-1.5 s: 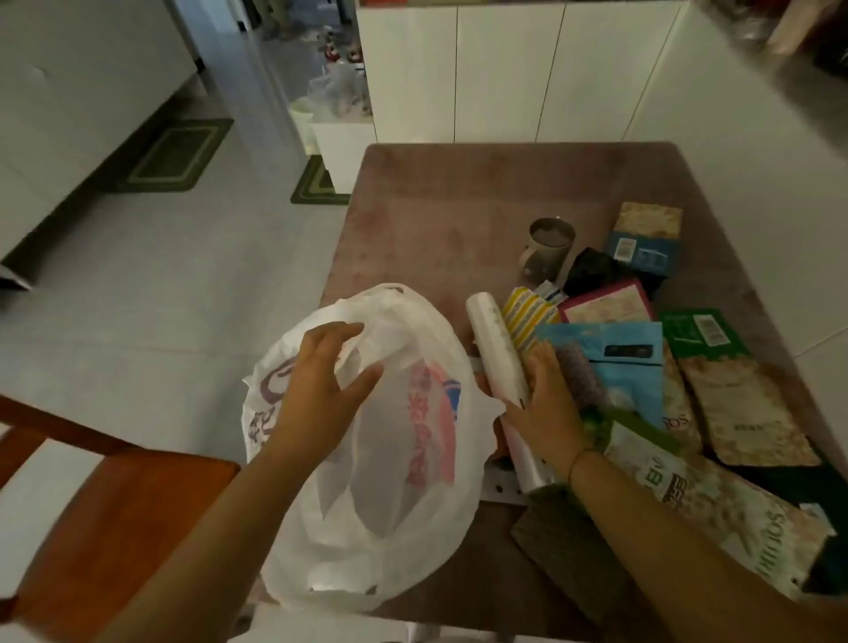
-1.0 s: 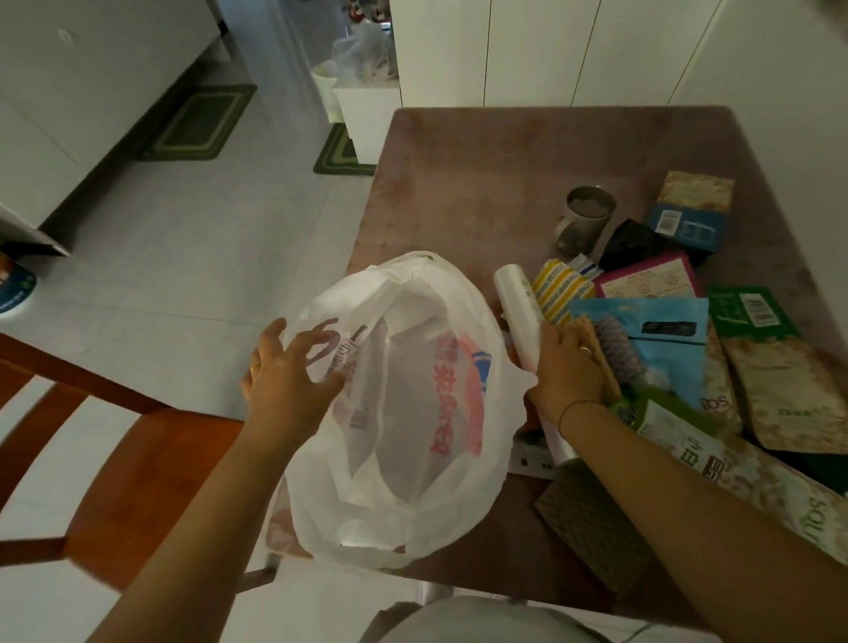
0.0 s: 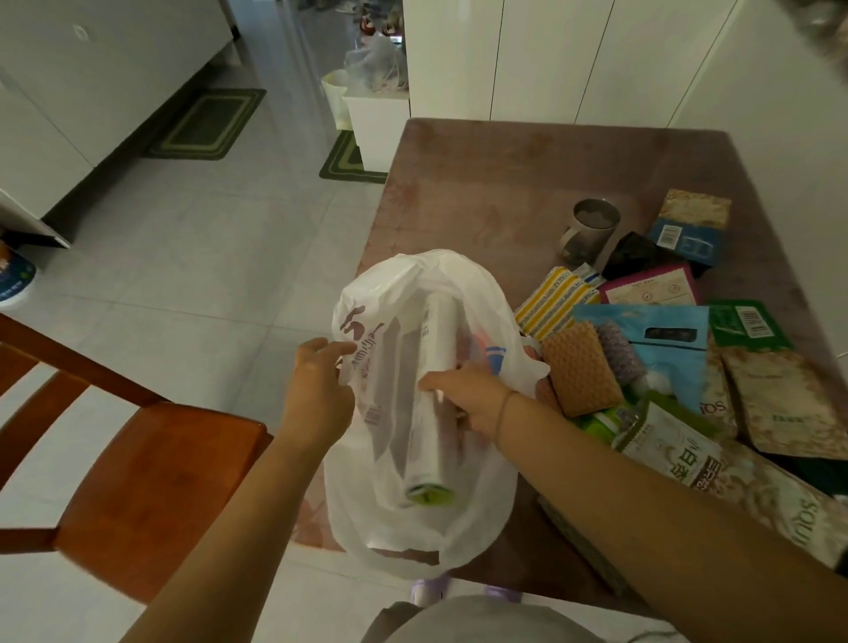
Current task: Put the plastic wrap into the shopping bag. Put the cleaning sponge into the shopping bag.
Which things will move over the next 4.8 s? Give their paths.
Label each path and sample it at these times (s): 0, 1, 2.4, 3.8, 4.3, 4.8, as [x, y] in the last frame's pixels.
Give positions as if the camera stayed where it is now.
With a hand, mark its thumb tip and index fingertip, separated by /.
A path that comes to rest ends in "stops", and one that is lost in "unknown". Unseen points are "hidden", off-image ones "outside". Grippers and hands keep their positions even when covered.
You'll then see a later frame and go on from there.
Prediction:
orange and grey sponge pair: [594, 363] [582, 366] [400, 407] stops
pink sponge: [541, 403] [541, 403] [530, 398] [546, 515] [555, 519] [442, 338]
olive brown sponge: [580, 546] [580, 546] [580, 546] hidden hidden [455, 402]
left hand: [357, 383]/[356, 346] [371, 370]/[365, 336] [370, 361]/[355, 325] [375, 362]/[362, 326] [357, 354]/[348, 314] [368, 356]/[353, 311]
right hand: [417, 378]/[436, 370] [580, 375]/[625, 337] [516, 385]/[538, 369] [551, 518]/[568, 461] [550, 498]/[555, 461] [450, 321]/[460, 309]

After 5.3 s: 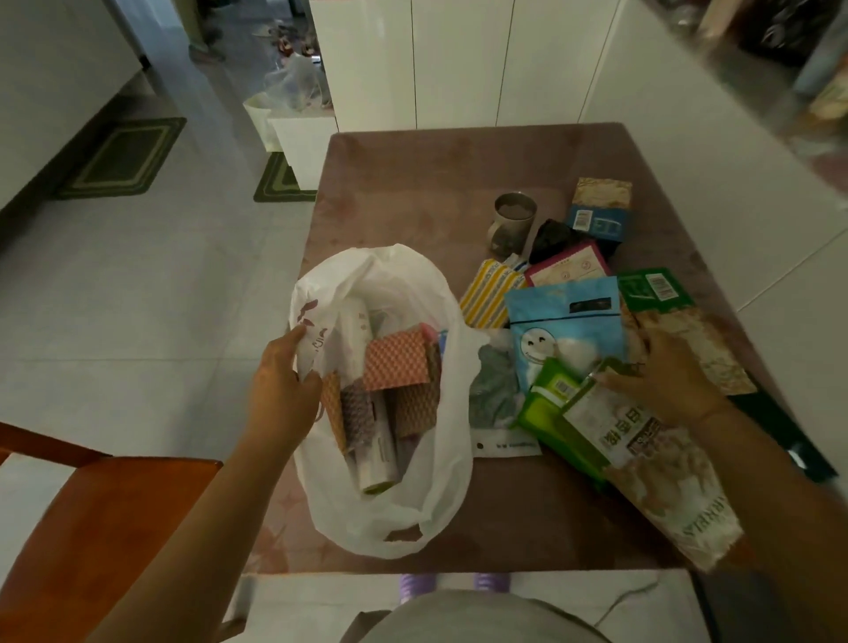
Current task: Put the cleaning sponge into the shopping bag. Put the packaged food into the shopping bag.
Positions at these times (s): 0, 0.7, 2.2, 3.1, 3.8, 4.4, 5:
green-topped Squirrels snack pouch: [652, 457] [657, 419] [329, 383] stops
green wet wipes pack: [556, 414] [556, 414] [574, 420] [383, 370] [379, 346] [388, 341] [388, 341]
blue disposable gloves pack: [567, 331] [567, 331] [567, 331] [567, 331] [567, 331] [566, 352] [507, 330]
left hand: [326, 362]/[307, 325] [323, 358]/[304, 318] [319, 357]/[300, 314] [302, 364]/[281, 319] [291, 348]/[269, 301] [306, 349]/[286, 303] [308, 349]/[287, 302]
right hand: [593, 377]/[616, 339] [630, 379]/[620, 368] [552, 433]/[572, 390] [372, 353]/[380, 340] [370, 343]/[407, 312] [548, 343]/[598, 301] [511, 315]/[506, 311]

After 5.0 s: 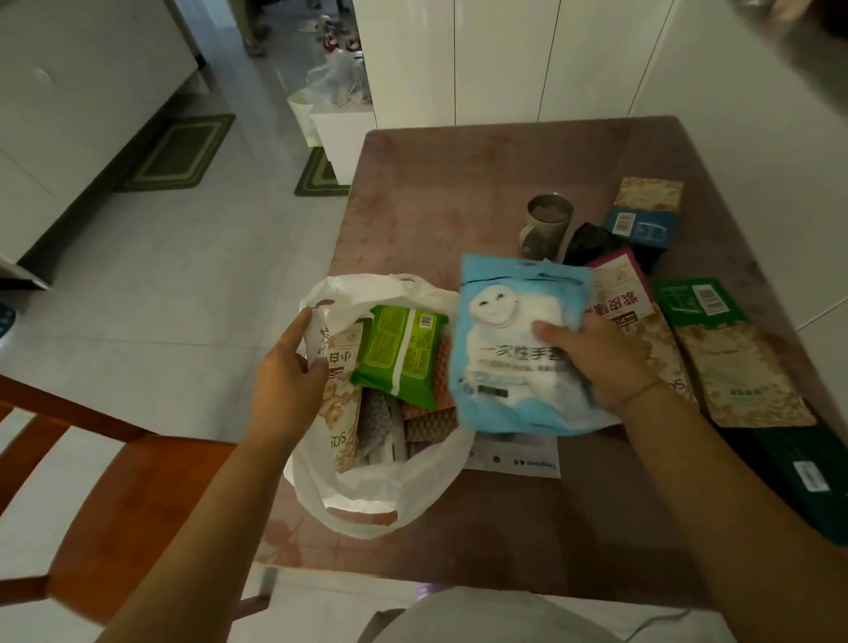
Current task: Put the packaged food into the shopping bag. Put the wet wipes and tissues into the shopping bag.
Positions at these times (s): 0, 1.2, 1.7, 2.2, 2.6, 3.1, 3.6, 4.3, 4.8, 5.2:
blue disposable gloves pack: [523, 347] [369, 314] stops
magenta-topped Squirrels snack pouch: [636, 325] [636, 325] [611, 335] [509, 313] [345, 387] [334, 386] stops
yellow striped sponge: [502, 298] [502, 298] [502, 298] [502, 298] [502, 298] [502, 298] [480, 303] [374, 342] [388, 322] [388, 322]
white packet with dark green contents: [517, 453] [517, 453] [517, 453] [517, 453] [517, 453] [517, 453] [517, 453] [517, 453] [517, 453] [502, 400]
left hand: [325, 352]/[307, 305] [332, 347]/[312, 300] [339, 351]/[318, 303] [338, 347]/[314, 302] [312, 343]/[301, 302] [295, 353]/[279, 307] [308, 349]/[293, 305] [313, 348]/[296, 305] [309, 345]/[291, 303] [316, 349]/[303, 305]
right hand: [533, 327]/[529, 322] [392, 362]/[399, 330] [590, 326]/[632, 317] [505, 293]/[501, 303] [347, 358]/[359, 359] [389, 312]/[399, 319] [497, 300]/[489, 312] [382, 330]/[398, 331] [486, 327]/[504, 321] [493, 389]/[549, 373]

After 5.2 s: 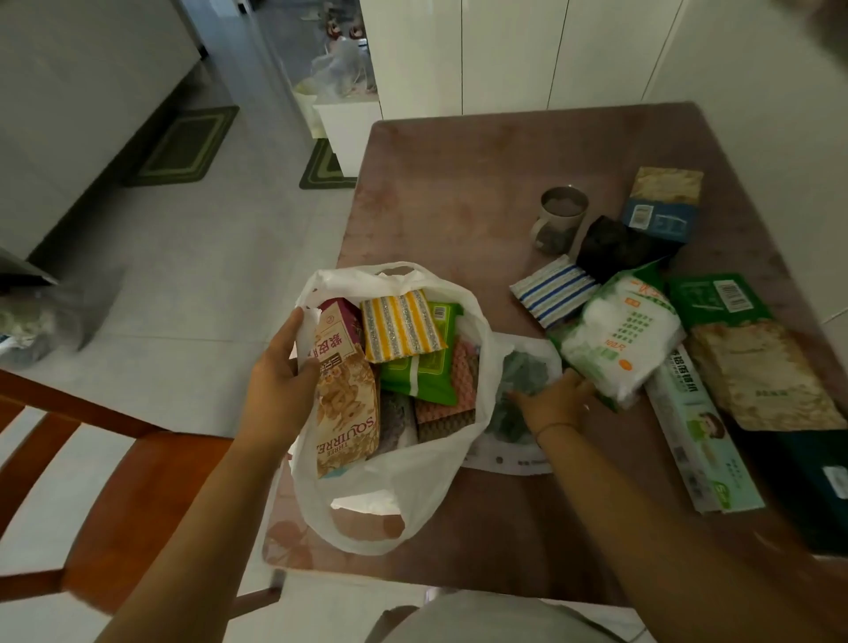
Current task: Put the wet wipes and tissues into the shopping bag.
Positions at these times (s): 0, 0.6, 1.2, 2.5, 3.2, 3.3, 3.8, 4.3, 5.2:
yellow striped sponge: [401, 326] [401, 326] [401, 326] [401, 326] [401, 326] [509, 307] [511, 303] [520, 260] [339, 446]
blue striped sponge: [554, 290] [554, 290] [554, 290] [554, 290] [550, 275] [550, 271] [547, 268] [576, 216] [329, 369]
white packet with dark green contents: [517, 402] [574, 354] [344, 377] [355, 390] stops
left hand: [325, 351]/[311, 305] [328, 354]/[312, 310] [322, 348]/[301, 302] [328, 356]/[312, 308] [329, 357]/[313, 310] [331, 355]/[315, 308] [331, 350]/[319, 305] [319, 350]/[303, 305] [301, 351]/[286, 306]
right hand: [506, 389]/[564, 373] [595, 336]/[603, 322] [355, 357]/[369, 337] [636, 363]/[680, 355] [548, 285]/[573, 280] [521, 290]/[583, 276] [513, 296]/[578, 269] [533, 245]/[578, 218] [326, 369]/[332, 319]

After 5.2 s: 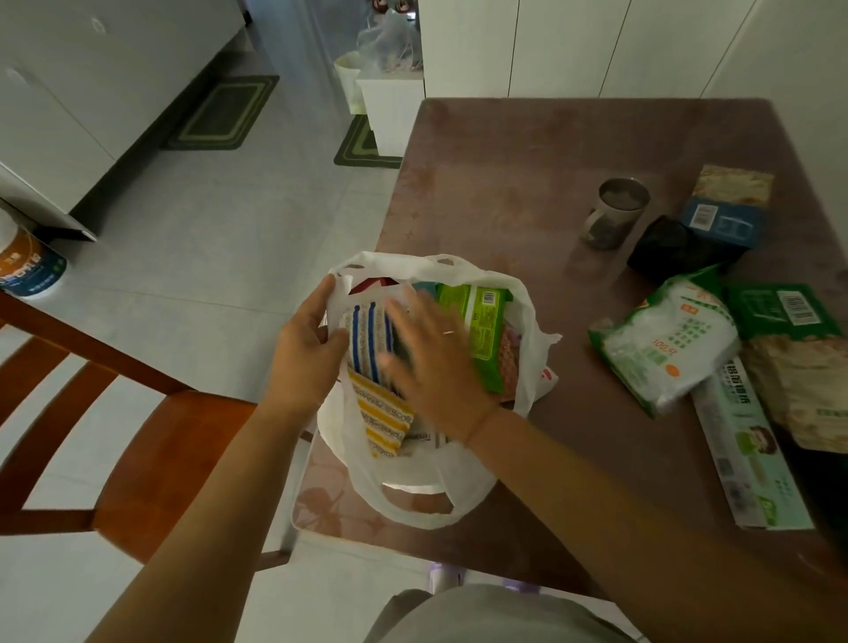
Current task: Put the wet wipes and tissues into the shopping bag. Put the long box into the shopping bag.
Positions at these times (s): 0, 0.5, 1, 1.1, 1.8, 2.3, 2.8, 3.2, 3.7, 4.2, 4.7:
green and white gloves pack: [668, 341] [675, 335] [621, 278] [555, 283] [391, 342] [387, 356] [428, 342] stops
small white packet with colorful print: [545, 379] [545, 379] [545, 379] [545, 379] [545, 379] [545, 379] [545, 379] [538, 386] [590, 378] [603, 338] [420, 367]
left hand: [356, 323]/[344, 277] [372, 330]/[357, 278] [368, 333]/[357, 281] [367, 334]/[356, 282] [338, 320]/[321, 268] [335, 320]/[306, 263] [335, 306]/[346, 318] [335, 307]/[346, 312] [345, 306]/[360, 312] [342, 302]/[359, 315] [336, 298]/[355, 311]
right hand: [380, 343]/[387, 295] [671, 335]/[694, 384] [612, 288]/[616, 280] [545, 295]/[548, 288] [398, 347]/[418, 274] [390, 416]/[370, 380] [534, 317]/[518, 326] [528, 364]/[532, 365] [604, 383]/[615, 386] [597, 324]/[602, 324] [411, 370]/[417, 371]

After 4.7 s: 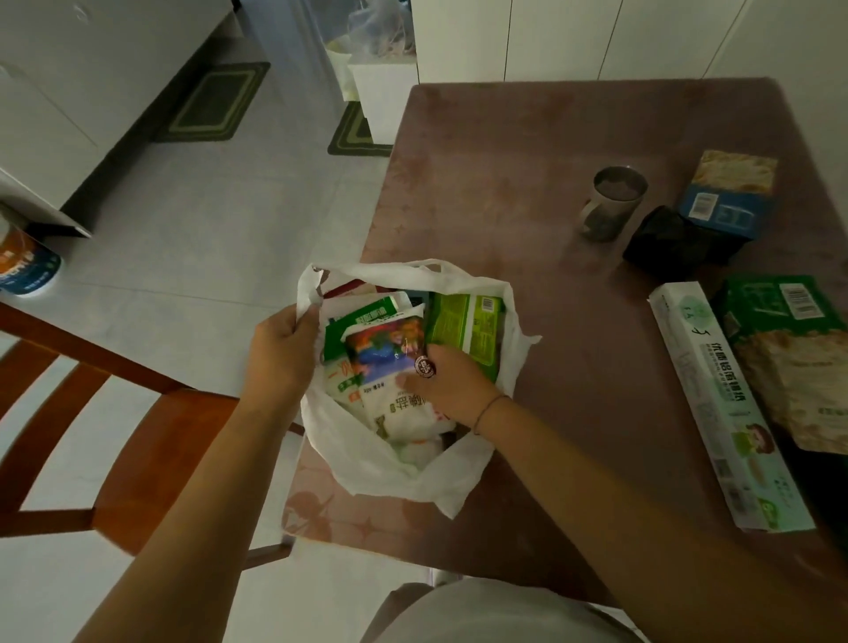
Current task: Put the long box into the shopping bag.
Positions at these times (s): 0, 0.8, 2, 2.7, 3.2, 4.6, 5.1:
white plastic shopping bag: [411, 381] [435, 361] [541, 318] [521, 307] [505, 341] [522, 348] [519, 361]
small white packet with colorful print: [400, 374] [570, 382] stops
long white and green box: [726, 402] [726, 402] [726, 402] [726, 402] [726, 402] [801, 69] [534, 318]
left hand: [314, 302]/[334, 316] [330, 291]/[354, 295] [499, 186]/[489, 193] [523, 448]/[543, 403] [586, 394]/[560, 396] [408, 267]/[415, 297] [417, 266]/[425, 296]
right hand: [396, 374]/[402, 374] [545, 257]/[530, 254] [646, 331]/[628, 318] [615, 321]/[607, 293] [610, 330]/[593, 302] [684, 69]/[709, 90] [498, 295]/[530, 272]

